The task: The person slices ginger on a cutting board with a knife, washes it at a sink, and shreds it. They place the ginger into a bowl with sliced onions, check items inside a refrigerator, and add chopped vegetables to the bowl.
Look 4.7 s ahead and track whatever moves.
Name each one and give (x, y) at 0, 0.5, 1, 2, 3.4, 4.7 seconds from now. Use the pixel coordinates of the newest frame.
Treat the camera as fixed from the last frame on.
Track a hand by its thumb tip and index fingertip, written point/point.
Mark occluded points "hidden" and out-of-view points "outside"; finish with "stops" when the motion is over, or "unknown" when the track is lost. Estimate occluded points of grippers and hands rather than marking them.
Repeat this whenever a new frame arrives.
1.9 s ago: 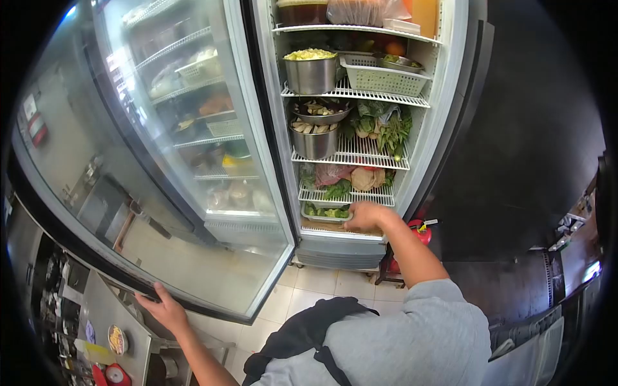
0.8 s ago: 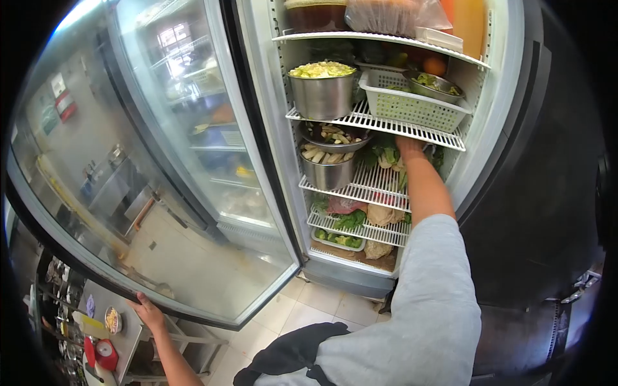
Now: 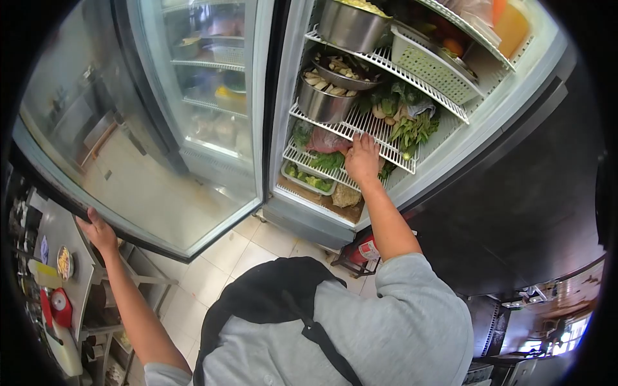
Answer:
glass refrigerator door: (150, 116) (148, 125) (154, 123) (151, 140) (118, 117) (128, 110)
right hand: (350, 151)/(358, 134) (346, 163)/(358, 135) (345, 163)/(358, 136) (348, 164)/(357, 136) (351, 153)/(357, 134) (346, 158)/(356, 134)

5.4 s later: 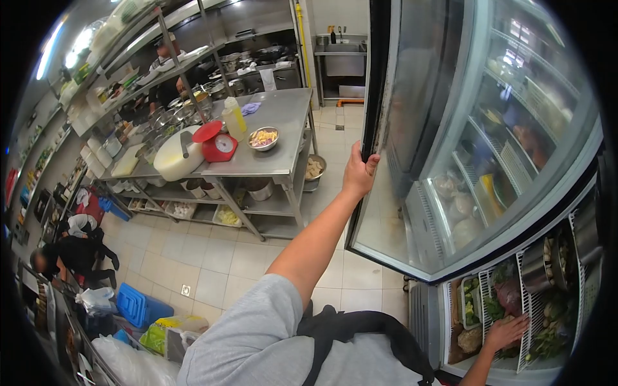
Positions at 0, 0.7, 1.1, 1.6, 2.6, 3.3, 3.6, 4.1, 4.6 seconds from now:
glass refrigerator door: (459, 145) (450, 152) (451, 138) (442, 143) (430, 191) (432, 193) (433, 180) (442, 154) (439, 159)
shallow steel bowl of mushrooms: (560, 261) (560, 261) (560, 261) (560, 261) (560, 261) (560, 261) (560, 261) (564, 260) (572, 299)
left hand: (378, 156)/(361, 142) (380, 154)/(361, 143) (373, 150)/(358, 138) (371, 149)/(355, 137) (379, 149)/(366, 138) (378, 147)/(364, 136) (376, 145)/(359, 131) (374, 146)/(352, 132) (376, 146)/(353, 133)
right hand: (508, 321)/(529, 313) (505, 334)/(523, 325) (503, 323)/(528, 316) (502, 324)/(527, 316) (505, 323)/(526, 314) (504, 323)/(526, 313) (543, 326)/(561, 326) (559, 274)/(568, 283) (568, 310)/(571, 323)

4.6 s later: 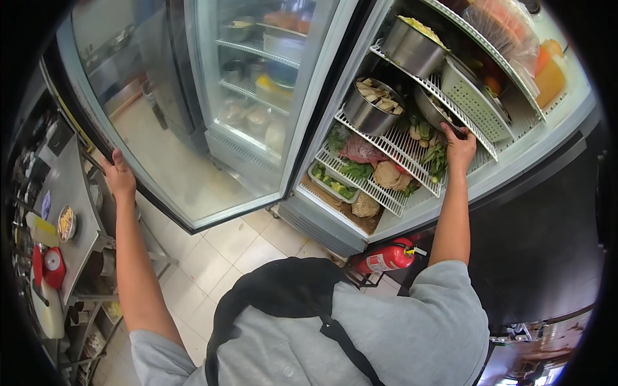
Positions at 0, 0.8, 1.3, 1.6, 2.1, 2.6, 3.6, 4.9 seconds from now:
glass refrigerator door: (193, 101) (195, 84) (149, 108) (169, 255) hidden hidden hidden hidden
shallow steel bowl of mushrooms: (436, 112) (396, 88) hidden hidden hidden hidden hidden hidden
left hand: (117, 150)/(102, 154) (117, 156)/(102, 157) (119, 206)/(108, 190) (143, 280)/(141, 256) (154, 316)/(152, 318) (144, 333)/(149, 340) (120, 383)/(123, 384) (96, 374)/(98, 375)
right hand: (441, 123)/(456, 129) (373, 131)/(412, 121) (251, 272)/(255, 241) (242, 297)/(257, 276) (213, 258)/(222, 249) (212, 229)/(218, 227) (71, 223)/(76, 227) unknown

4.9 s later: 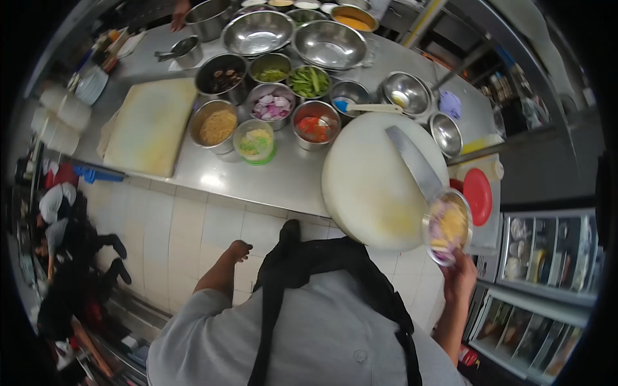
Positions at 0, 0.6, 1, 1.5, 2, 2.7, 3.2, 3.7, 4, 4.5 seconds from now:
steel bowl of sliced onions and ginger: (447, 227) (395, 205) stops
handful of sliced green peppers: (309, 81) (309, 81) (310, 83) (312, 85) (313, 87) (311, 81) (313, 87) (310, 76) (367, 82) (409, 211)
left hand: (252, 251)/(251, 252) (270, 167)/(273, 168) (305, 87)/(324, 84) (304, 89)/(315, 83) (306, 93)/(321, 86) (304, 80)/(316, 73) (309, 93)/(318, 85) (308, 73)/(313, 66) (361, 91)/(373, 80) (392, 233)/(413, 220)
right hand: (459, 251)/(456, 250) (424, 227)/(413, 233) (441, 261)/(433, 263) (430, 270)/(425, 273) (421, 269)/(417, 272) (417, 267)/(414, 269) (414, 268)/(411, 271) (410, 265)/(408, 268) (411, 265)/(409, 268) (415, 259)/(414, 261)

